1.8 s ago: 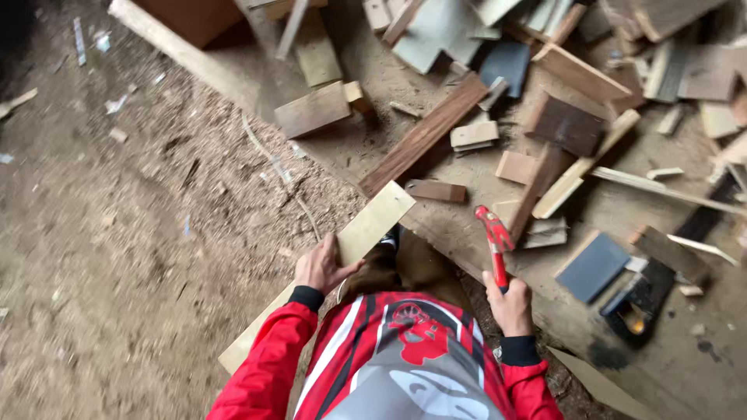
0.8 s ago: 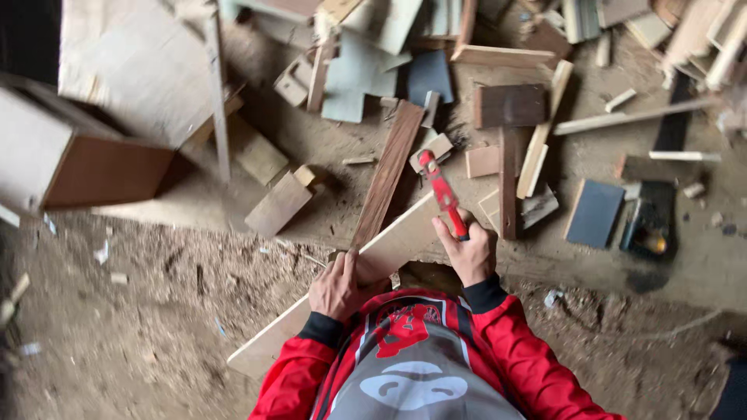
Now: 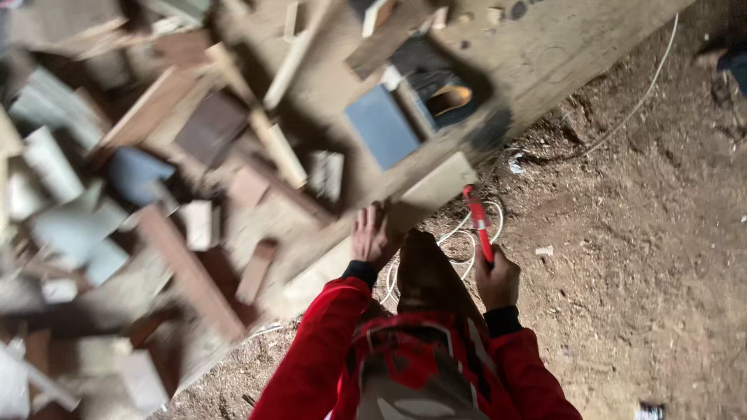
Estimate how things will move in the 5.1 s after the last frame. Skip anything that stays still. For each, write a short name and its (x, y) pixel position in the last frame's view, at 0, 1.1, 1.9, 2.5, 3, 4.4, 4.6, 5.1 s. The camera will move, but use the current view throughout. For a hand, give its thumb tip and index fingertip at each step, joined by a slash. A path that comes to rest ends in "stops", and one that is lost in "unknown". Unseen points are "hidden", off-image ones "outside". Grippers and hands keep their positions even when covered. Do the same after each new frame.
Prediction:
long pale plywood strip: (379, 229) (395, 203) (397, 203) (390, 210) (389, 213) (403, 220) (417, 226) (397, 199)
red claw hammer: (482, 231) (470, 206) (476, 206) (480, 198) (518, 168) (580, 180) (583, 176) (517, 189)
left hand: (395, 235)/(385, 206) (418, 210)/(397, 173) (419, 212)/(399, 174) (415, 219)/(393, 180) (397, 212)/(394, 188) (427, 227)/(401, 194) (439, 236)/(409, 199) (424, 198)/(412, 166)
right hand: (475, 245)/(482, 251) (473, 211)/(487, 212) (477, 211)/(486, 213) (491, 204)/(493, 223) (533, 165)/(521, 192) (575, 187)/(559, 205) (583, 186)/(565, 203) (525, 201)/(519, 222)

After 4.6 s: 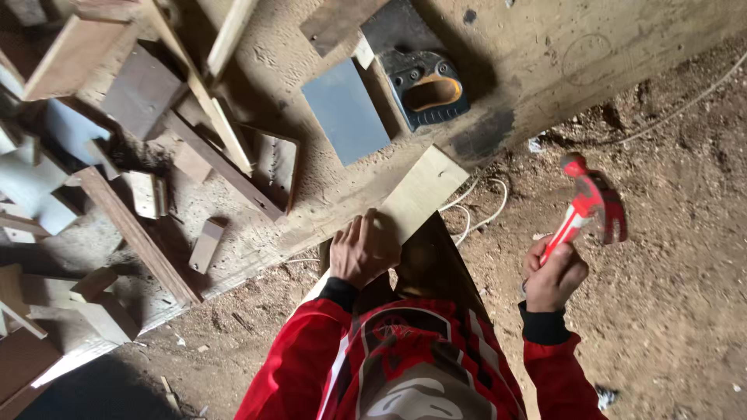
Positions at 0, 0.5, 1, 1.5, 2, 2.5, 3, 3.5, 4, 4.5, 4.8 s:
long pale plywood strip: (373, 239) (363, 200) (364, 198) (363, 202) (361, 206) (345, 235) (315, 299) (233, 389) (140, 383) (134, 346) (122, 339)
red claw hammer: (568, 230) (495, 219) (497, 213) (524, 247) (499, 245) (518, 227) (528, 209) (458, 229) (295, 252) (223, 290) (213, 269)
left hand: (396, 253)/(371, 208) (394, 202)/(385, 165) (408, 208)/(402, 166) (406, 210)/(401, 169) (402, 211)/(407, 185) (366, 240)/(360, 199) (337, 313)/(326, 257) (289, 381)/(244, 346) (206, 376)/(144, 358) (190, 364)/(115, 305) (185, 351)/(119, 299)
right hand: (563, 244)/(540, 253) (499, 236)/(488, 255) (499, 229)/(490, 247) (513, 229)/(506, 225) (502, 262)/(491, 278) (518, 244)/(502, 263) (500, 236)/(497, 244) (409, 256)/(411, 252) (275, 283)/(283, 279) (212, 309)/(226, 303) (205, 301)/(214, 309)

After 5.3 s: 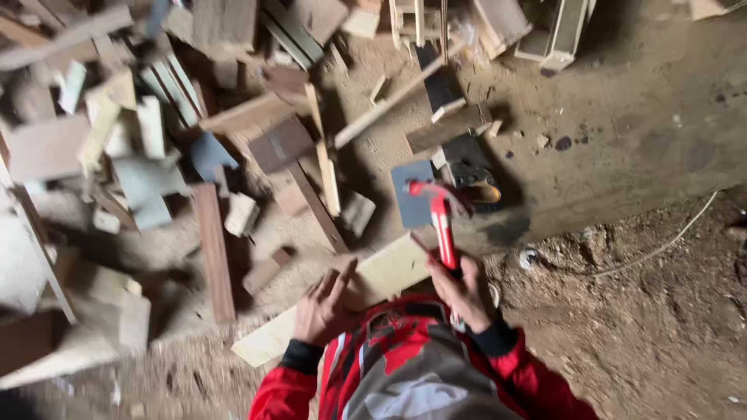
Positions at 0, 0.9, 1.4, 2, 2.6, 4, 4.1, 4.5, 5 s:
long pale plywood strip: (335, 300) (337, 350) (308, 363) (307, 367) (312, 310) (324, 310) (323, 311) (324, 315) (324, 321)
red claw hammer: (445, 237) (425, 205) (415, 191) (426, 194) (429, 215) (424, 278) (425, 279) (425, 279) (478, 309)
blue-gray rectangular board: (414, 195) (414, 195) (408, 193) (406, 219) (410, 235) (396, 234) stops
left hand: (361, 307)/(350, 255) (365, 346)/(309, 313) (343, 349)/(300, 306) (344, 348)/(309, 308) (352, 304)/(336, 257) (363, 310)/(347, 265) stops
right hand: (427, 258)/(427, 261) (424, 222)/(442, 204) (411, 203)/(426, 191) (418, 210)/(435, 199) (425, 229)/(433, 214) (429, 294)/(436, 295) (430, 295)/(438, 300) (429, 297)/(436, 298) (437, 294)/(441, 297)

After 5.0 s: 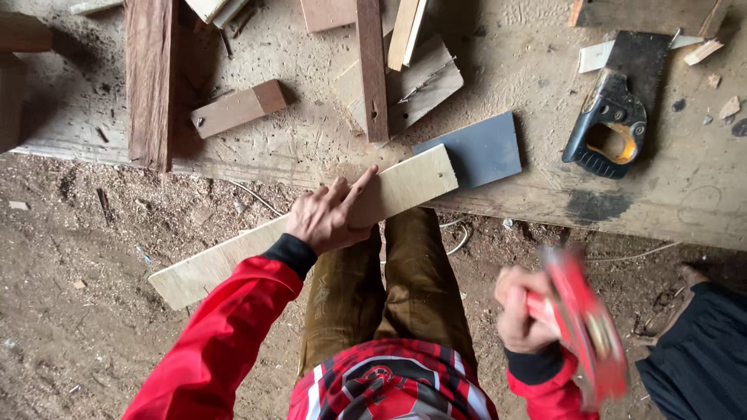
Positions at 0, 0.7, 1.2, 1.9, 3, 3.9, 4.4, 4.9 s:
long pale plywood strip: (306, 226) (306, 225) (308, 216) (301, 223) (299, 203) (296, 182) (286, 193) (293, 182)
red claw hammer: (554, 315) (513, 243) (448, 234) (440, 247) (474, 233) (463, 232) (464, 243) (500, 276)
left hand: (370, 236)/(368, 164) (372, 234)/(371, 163) (373, 232)/(373, 164) (375, 229)/(376, 157) (359, 210)/(373, 156) (374, 207)/(381, 147) (370, 205)/(379, 147) (376, 210)/(385, 149)
right hand: (498, 268)/(496, 270) (496, 261)/(503, 276) (440, 257)/(453, 275) (437, 258)/(451, 277) (460, 253)/(467, 267) (448, 249)/(451, 263) (452, 251)/(453, 275) (461, 253)/(459, 273)

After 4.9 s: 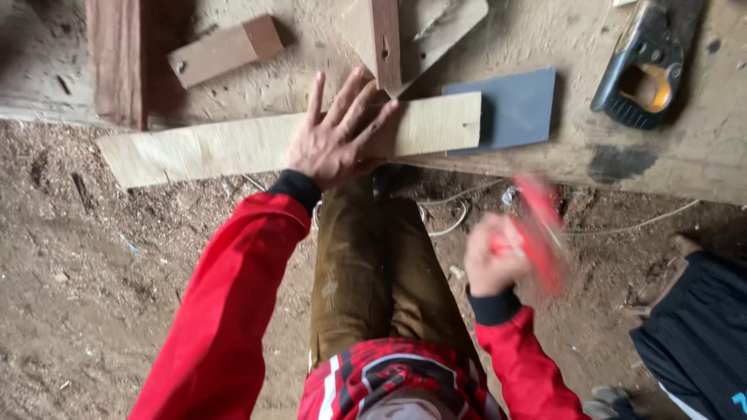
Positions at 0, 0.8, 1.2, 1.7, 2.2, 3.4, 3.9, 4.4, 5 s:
long pale plywood strip: (294, 142) (295, 141) (305, 137) (303, 142) (309, 152) (313, 150) (313, 150) (324, 172) (335, 192)
red claw hammer: (525, 239) (495, 179) (461, 187) (585, 321) (514, 215) (523, 253) (480, 191) (561, 133) (532, 180)
left hand: (386, 173)/(397, 102) (382, 172)/(394, 103) (376, 180)/(394, 110) (382, 171)/(393, 104) (372, 162)/(378, 132) (385, 168)/(389, 117) (369, 173)/(381, 135) (387, 179)/(388, 132) (396, 188)/(392, 143)
right hand: (481, 216)/(478, 239) (478, 221)/(482, 227) (450, 239)/(456, 253) (509, 260)/(501, 266) (476, 228)/(471, 244) (464, 223)/(462, 242) (475, 219)/(463, 230) (546, 160)/(523, 191) (517, 208)/(499, 228)

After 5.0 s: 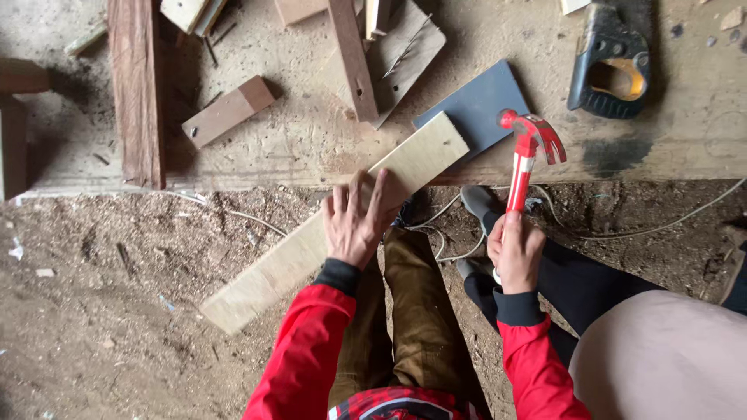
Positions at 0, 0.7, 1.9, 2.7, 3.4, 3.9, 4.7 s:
long pale plywood strip: (336, 222) (343, 226) (347, 221) (349, 229) (348, 232) (337, 225) (348, 228)
red claw hammer: (521, 183) (557, 166) (591, 115) (549, 23) stops
blue-gray rectangular board: (472, 114) (472, 114) (472, 114) (467, 116) (483, 129) (485, 135) (490, 149)
left hand: (394, 211)/(382, 169) (397, 215)/(383, 172) (429, 208)/(385, 154) (370, 245)/(332, 220) (369, 252)/(333, 218) (357, 244)/(325, 213) (365, 250)/(330, 216)
right hand: (514, 212)/(501, 235) (547, 190)/(521, 191) (568, 146)/(572, 154) (483, 149)/(458, 72) (480, 160)/(477, 84) (474, 167)/(486, 91) (475, 176)/(514, 110)

